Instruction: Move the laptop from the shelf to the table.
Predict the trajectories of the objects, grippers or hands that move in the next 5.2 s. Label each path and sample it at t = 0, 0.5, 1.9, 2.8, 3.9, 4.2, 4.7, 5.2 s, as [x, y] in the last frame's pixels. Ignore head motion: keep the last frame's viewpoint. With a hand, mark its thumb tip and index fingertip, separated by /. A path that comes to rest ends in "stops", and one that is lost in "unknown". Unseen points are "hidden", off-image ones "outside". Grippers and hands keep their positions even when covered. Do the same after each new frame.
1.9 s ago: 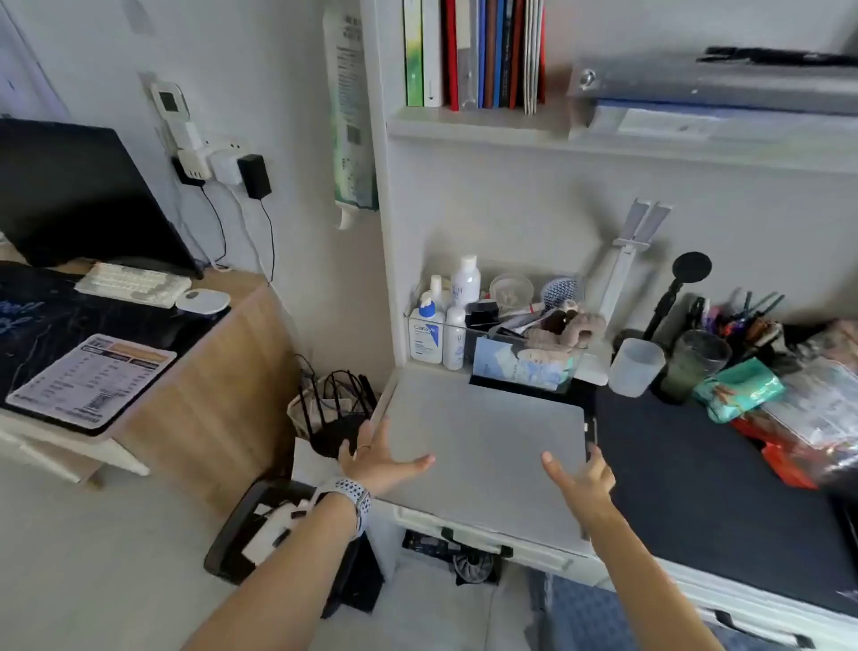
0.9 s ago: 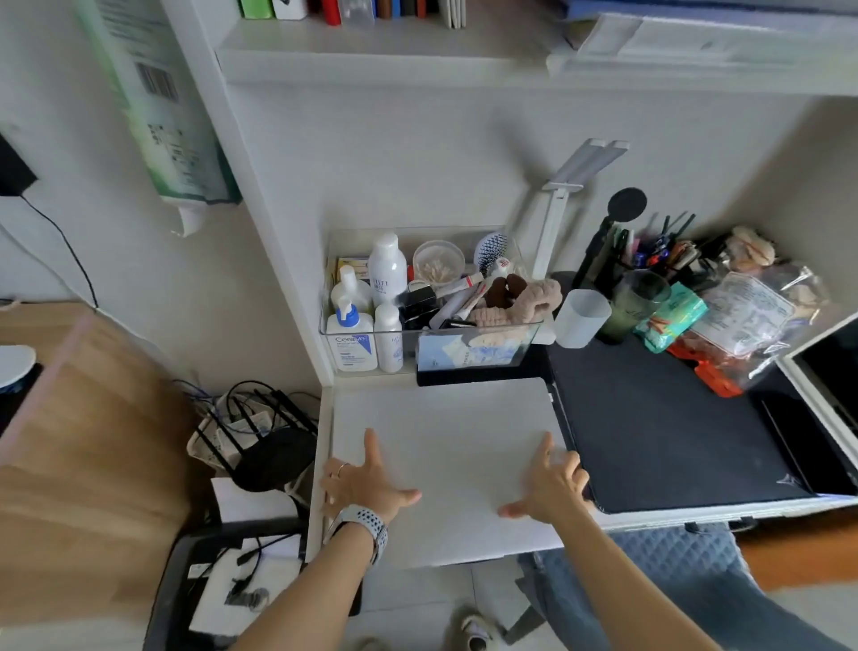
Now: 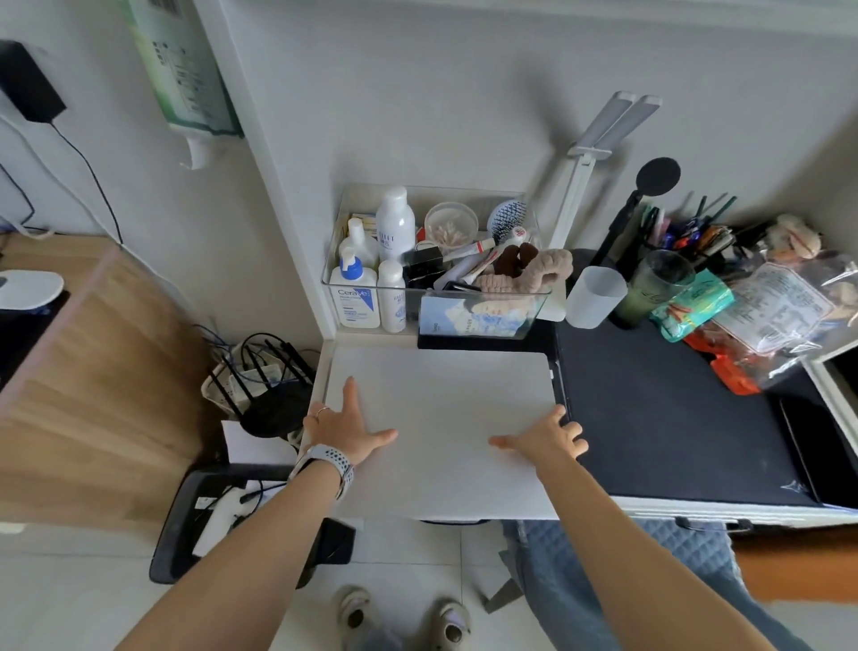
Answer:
silver laptop: [440, 432] [442, 429] outside outside outside outside outside outside
left hand: [396, 428]/[346, 377] [390, 427]/[324, 390] outside unknown
right hand: [489, 438]/[567, 408] [498, 434]/[553, 408] outside outside outside outside outside outside

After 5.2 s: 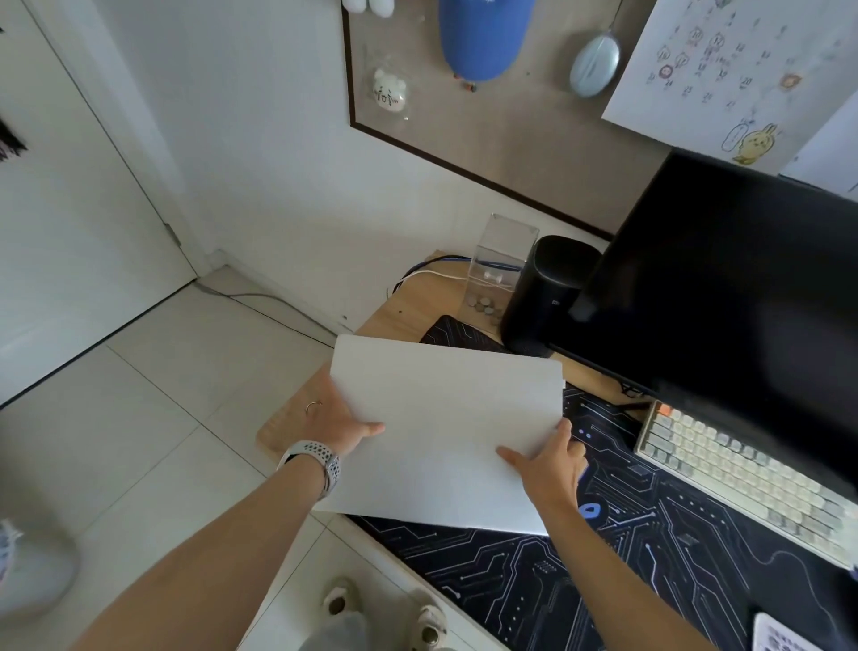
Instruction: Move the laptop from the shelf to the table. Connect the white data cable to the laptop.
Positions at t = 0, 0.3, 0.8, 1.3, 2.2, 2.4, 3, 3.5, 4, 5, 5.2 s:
silver laptop: [445, 434] [440, 424] [439, 431] [439, 433] [440, 441] [449, 421] [434, 414] stops
left hand: [384, 423]/[337, 378] [382, 420]/[331, 378] [381, 420]/[330, 389] [407, 461]/[398, 374] [373, 393]/[337, 332] [309, 387]/[268, 330] [204, 342]/[177, 291] [268, 284]/[265, 249] [346, 272]/[352, 267] [386, 290]/[382, 298] [388, 278]/[377, 275]
right hand: [497, 448]/[563, 421] [498, 442]/[557, 414] [494, 445]/[556, 419] [470, 456]/[493, 388] [396, 414]/[412, 347] [336, 422]/[346, 354] [279, 357]/[280, 307] [331, 285]/[359, 267] [359, 275]/[404, 264] [371, 291]/[381, 292] [367, 287]/[382, 290]

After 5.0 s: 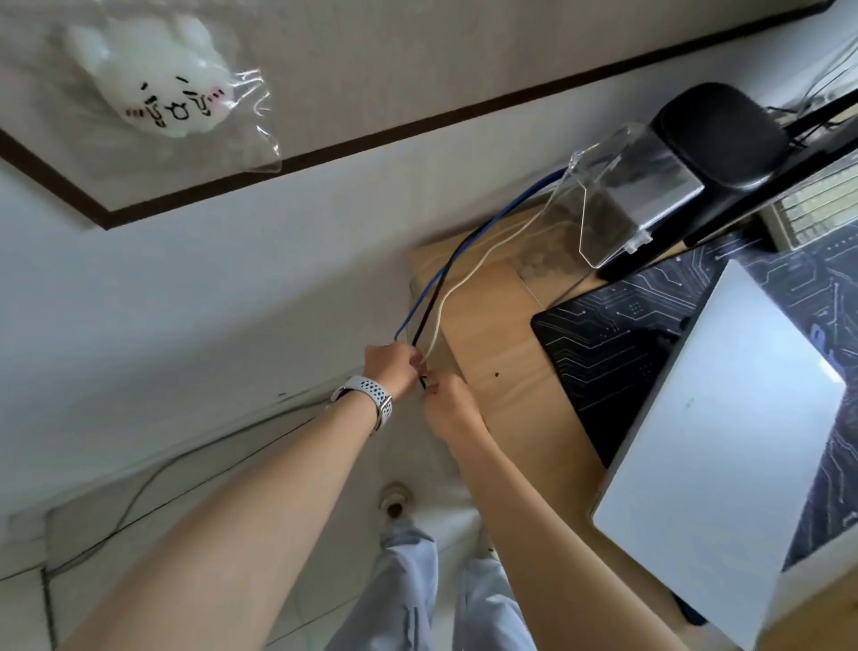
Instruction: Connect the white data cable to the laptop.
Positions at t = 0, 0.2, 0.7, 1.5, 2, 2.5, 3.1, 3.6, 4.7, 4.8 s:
white data cable: [442, 302] [439, 298] [483, 269] [505, 313] [531, 386] [520, 436] [487, 385] [472, 369] [476, 337] [476, 333]
left hand: [419, 364]/[424, 376] [422, 354]/[421, 372] [442, 305]/[464, 319] [491, 387]/[494, 421] [591, 502]/[621, 533] [586, 598]/[585, 609] [607, 499]/[601, 507] [614, 485]/[615, 489] stops
right hand: [434, 393]/[425, 374] [427, 396]/[425, 372] [461, 326]/[452, 336] [576, 337]/[558, 358] [748, 556]/[717, 559] [681, 619]/[664, 631] [596, 568]/[586, 569] [590, 554]/[579, 553] [605, 554]/[589, 551] [600, 549]/[586, 547]

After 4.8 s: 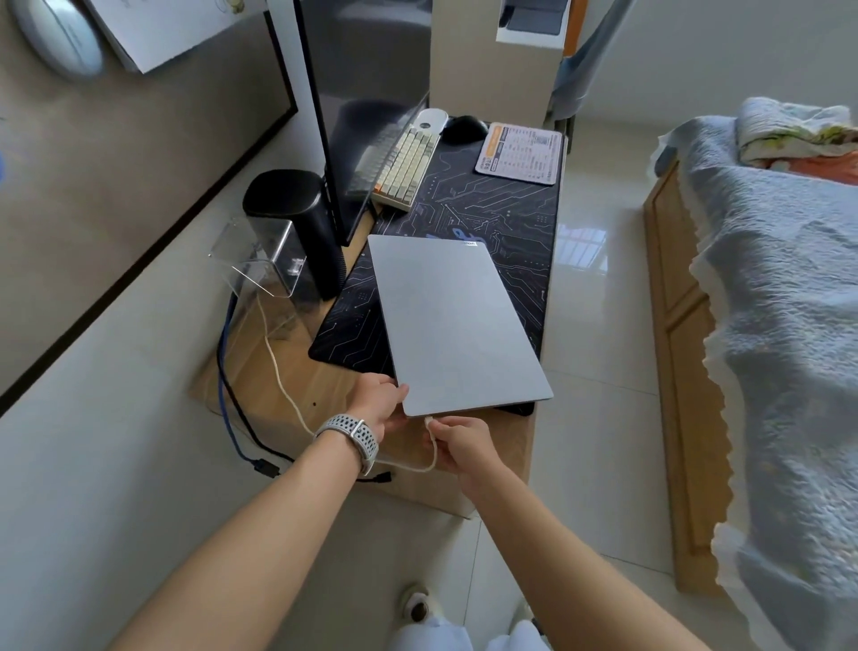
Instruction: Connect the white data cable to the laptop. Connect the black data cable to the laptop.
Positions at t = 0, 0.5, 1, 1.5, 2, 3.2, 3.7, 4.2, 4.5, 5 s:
black data cable: [239, 409] [239, 409] [239, 409] [239, 409] [239, 409] [205, 423] [188, 434] [185, 432] [179, 447] [175, 427]
left hand: [404, 389]/[410, 389] [405, 389]/[409, 386] [392, 370]/[390, 386] [360, 419]/[298, 432] [288, 460]/[245, 479] [240, 426]/[244, 437] [221, 425]/[237, 425] [225, 428]/[246, 430] [217, 420]/[236, 424] [187, 373]/[211, 373]
right hand: [427, 424]/[423, 432] [427, 425]/[424, 430] [449, 376]/[463, 407] [423, 393]/[449, 356] [321, 448]/[349, 368] [260, 403]/[290, 353] [246, 421]/[267, 376] [259, 454]/[254, 428] [259, 475]/[249, 461] [274, 466]/[269, 464]

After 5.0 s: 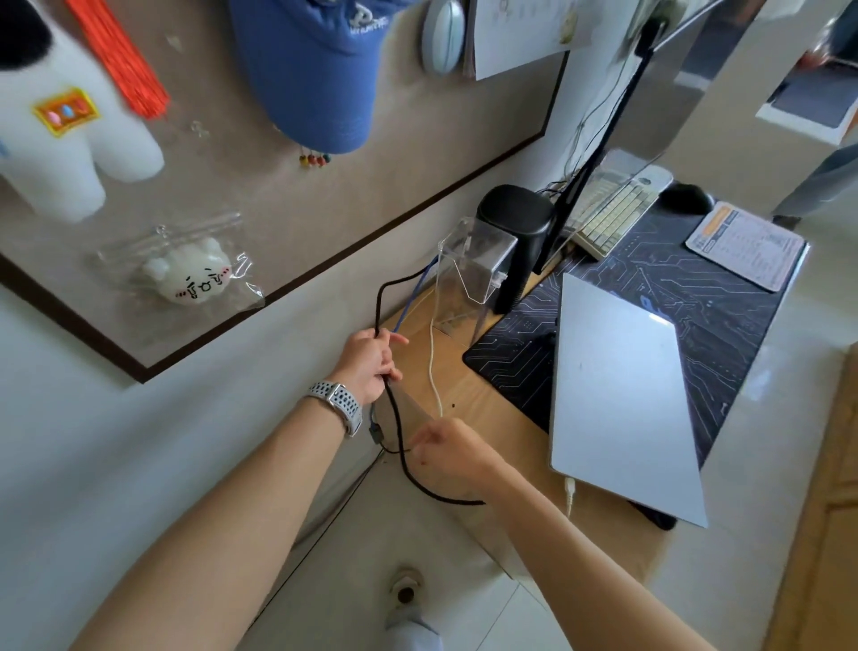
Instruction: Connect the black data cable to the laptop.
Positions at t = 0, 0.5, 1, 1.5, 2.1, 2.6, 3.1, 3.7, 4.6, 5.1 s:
black data cable: [389, 387] [412, 389] [446, 409] [483, 476] [533, 559] [563, 560] [518, 513] [483, 532] [494, 540] [494, 542]
left hand: [385, 336]/[405, 345] [396, 321]/[411, 321] [433, 355]/[466, 374] [446, 394]/[480, 410] [484, 466]/[521, 488] [502, 478]/[533, 492] [513, 512]/[509, 546] [552, 438]/[546, 449] [557, 440]/[565, 457] [555, 439]/[561, 454]
right hand: [419, 450]/[412, 444] [430, 489]/[432, 514] [467, 467]/[473, 490] [608, 482]/[606, 467] [680, 481]/[659, 477] [714, 499]/[692, 494] [656, 510]/[630, 509] [584, 512]/[575, 524] [592, 510]/[578, 513] [589, 506]/[574, 512]

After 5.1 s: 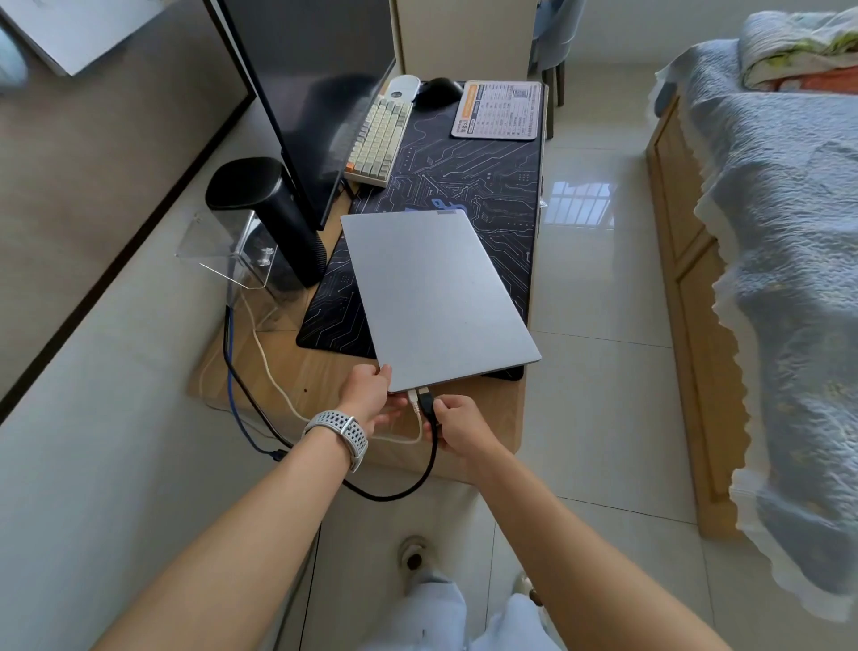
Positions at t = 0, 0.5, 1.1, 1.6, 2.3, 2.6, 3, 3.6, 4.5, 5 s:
black data cable: [351, 487] [349, 486] [350, 480] [348, 479] [352, 481] [353, 482] [353, 481] [351, 479] [343, 474] [325, 469]
left hand: [385, 366]/[398, 375] [386, 367]/[398, 375] [386, 366]/[398, 375] [385, 367]/[398, 377] [387, 366]/[397, 374] [386, 366]/[398, 374] [387, 366]/[399, 373] [387, 368]/[398, 375] [390, 368]/[399, 377] [280, 352]/[293, 377]
right hand: [438, 403]/[420, 416] [439, 404]/[421, 414] [442, 404]/[424, 415] [438, 398]/[420, 406] [440, 396]/[420, 404] [440, 395]/[422, 405] [442, 397]/[424, 406] [430, 393]/[420, 409] [430, 388]/[435, 405] [381, 303]/[373, 287]

